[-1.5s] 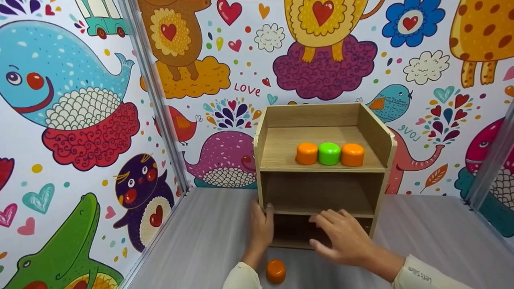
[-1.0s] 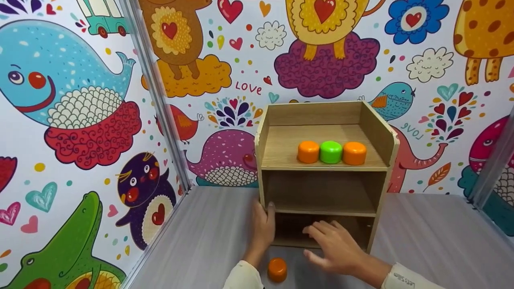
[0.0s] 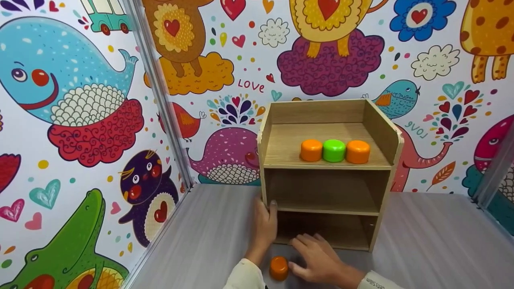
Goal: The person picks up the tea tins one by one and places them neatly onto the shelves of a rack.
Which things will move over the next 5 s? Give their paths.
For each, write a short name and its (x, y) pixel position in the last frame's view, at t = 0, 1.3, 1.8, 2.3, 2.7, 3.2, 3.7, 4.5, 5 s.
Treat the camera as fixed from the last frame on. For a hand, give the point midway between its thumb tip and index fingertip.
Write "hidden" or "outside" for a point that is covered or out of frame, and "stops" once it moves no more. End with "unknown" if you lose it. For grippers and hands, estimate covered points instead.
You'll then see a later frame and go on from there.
orange tea tin: (279, 268) (279, 268) (279, 268) (279, 268) (280, 268) (280, 269) (280, 270) (286, 265) (290, 254)
right hand: (288, 259) (279, 266) (275, 269) (272, 272) (272, 272) (273, 272) (273, 274) (279, 268) (283, 259)

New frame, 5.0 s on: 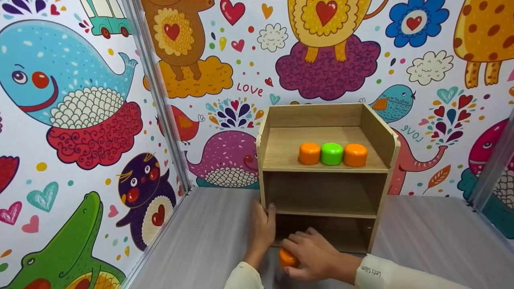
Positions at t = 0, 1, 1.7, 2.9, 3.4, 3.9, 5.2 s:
orange tea tin: (289, 257) (283, 233) (280, 190) (284, 137) (287, 144) (287, 149) (288, 152)
right hand: (282, 262) (274, 237) (269, 193) (276, 141) (279, 148) (279, 153) (280, 155)

